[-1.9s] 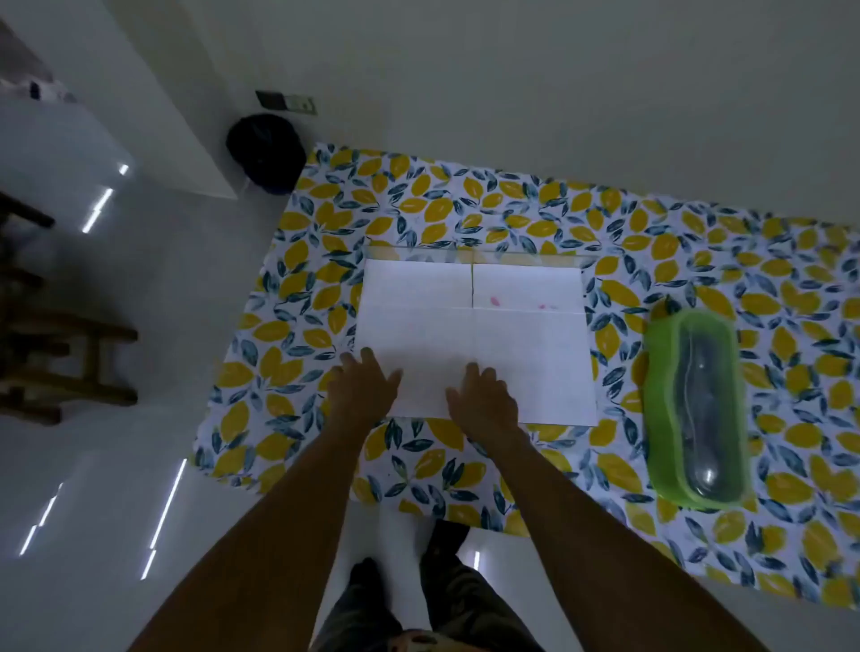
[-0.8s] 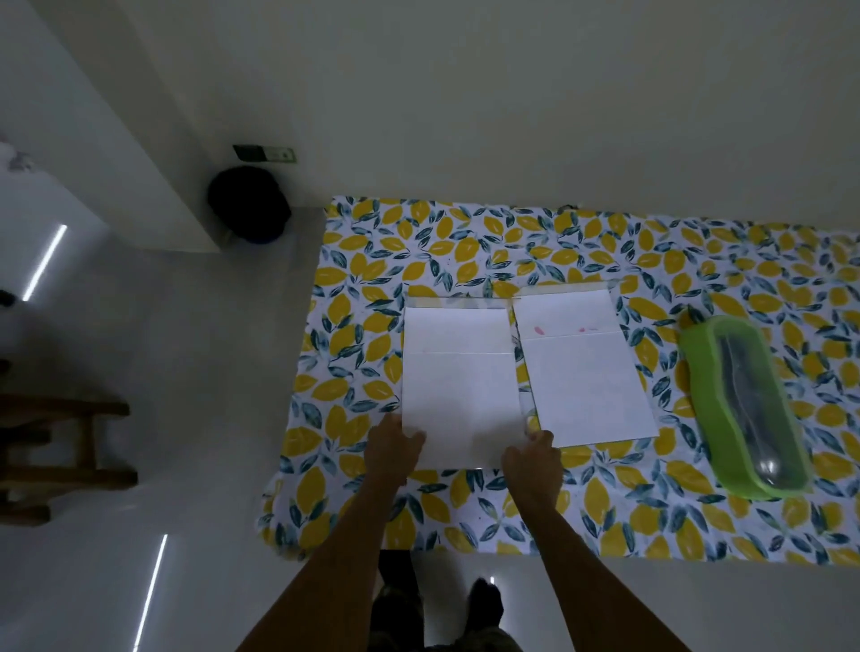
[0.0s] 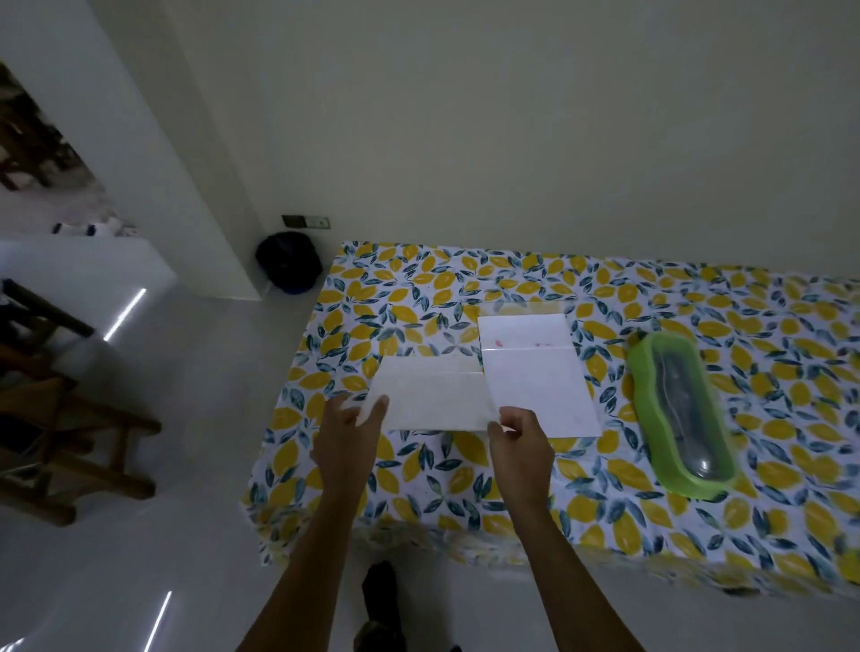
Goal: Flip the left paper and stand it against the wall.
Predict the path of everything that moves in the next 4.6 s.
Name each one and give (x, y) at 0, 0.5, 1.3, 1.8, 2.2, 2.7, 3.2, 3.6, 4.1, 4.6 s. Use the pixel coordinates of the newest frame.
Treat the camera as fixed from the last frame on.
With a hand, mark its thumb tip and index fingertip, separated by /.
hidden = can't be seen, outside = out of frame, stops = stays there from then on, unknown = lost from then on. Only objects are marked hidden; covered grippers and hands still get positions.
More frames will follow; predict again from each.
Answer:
Thai food menu in clear stand: (430, 391) (422, 342) (423, 297) (425, 301) stops
Chinese food menu in clear stand: (537, 372) (537, 372) (537, 372) (537, 372) (537, 372) (537, 372) (537, 372) (547, 380) (559, 411) (588, 391)
left hand: (383, 393)/(353, 398) (372, 327)/(353, 335) (377, 244)/(358, 270) (380, 255)/(373, 272) (394, 288)/(363, 293) (510, 369)/(477, 364) (522, 405)/(494, 397) (519, 410)/(497, 403) (528, 427)/(498, 408) (553, 383)/(516, 361)
right hand: (491, 422)/(498, 412) (490, 338)/(495, 331) (483, 246)/(486, 254) (484, 251)/(487, 257) (524, 275)/(523, 270) (580, 349)/(578, 345) (587, 414)/(596, 407) (609, 427)/(617, 417) (625, 452)/(643, 442) (673, 405)/(679, 396)

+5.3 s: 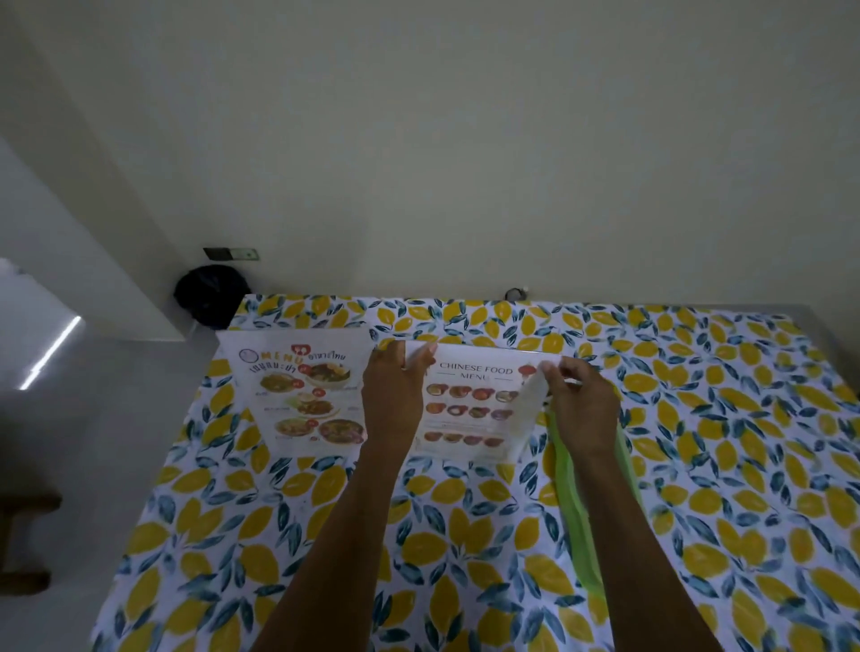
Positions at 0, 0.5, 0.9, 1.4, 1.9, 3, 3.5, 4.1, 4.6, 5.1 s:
Thai food menu in clear stand: (309, 397) (309, 397) (309, 397) (309, 397) (309, 397) (276, 306) (262, 248) (272, 255) stops
left hand: (427, 339)/(415, 366) (422, 344)/(407, 348) (412, 360)/(395, 348) (359, 414)/(340, 393) (278, 457)/(251, 414) (222, 328)/(212, 326) (217, 267)/(211, 267) (232, 273)/(227, 271) (228, 271)/(219, 265) (217, 277)/(185, 260)
right hand: (550, 362)/(555, 366) (544, 356)/(547, 362) (541, 386)/(546, 372) (470, 432)/(492, 421) (357, 456)/(390, 418) (331, 324)/(347, 318) (315, 264)/(322, 254) (311, 274)/(318, 278) (306, 278)/(323, 274) (310, 283)/(339, 265)

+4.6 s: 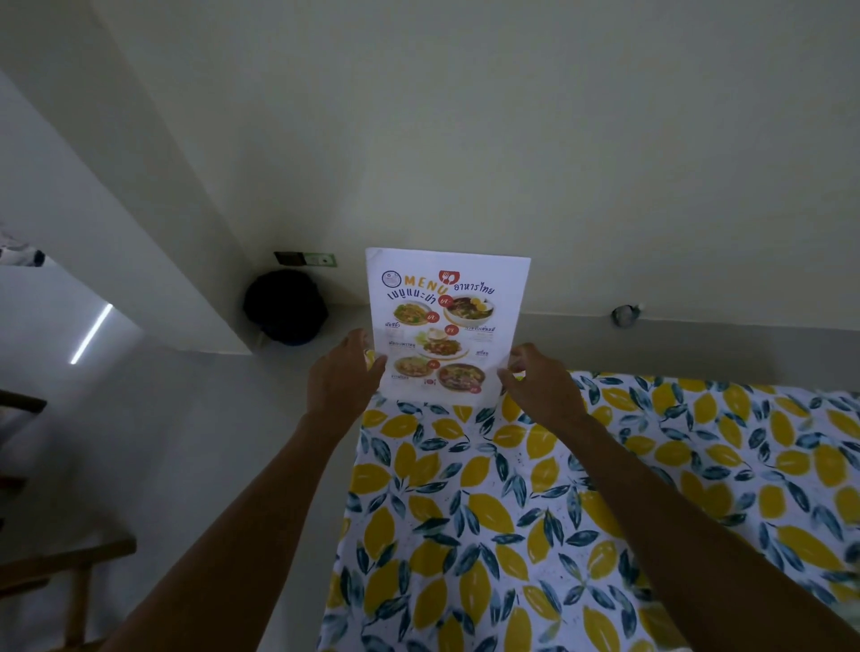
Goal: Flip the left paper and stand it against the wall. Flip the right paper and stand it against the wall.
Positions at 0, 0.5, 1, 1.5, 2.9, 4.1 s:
left hand: (385, 355)/(366, 340) (420, 411)/(355, 367) outside/(518, 632) outside (858, 604)/(806, 594) outside
right hand: (497, 370)/(512, 358) (551, 414)/(579, 374) outside outside outside outside

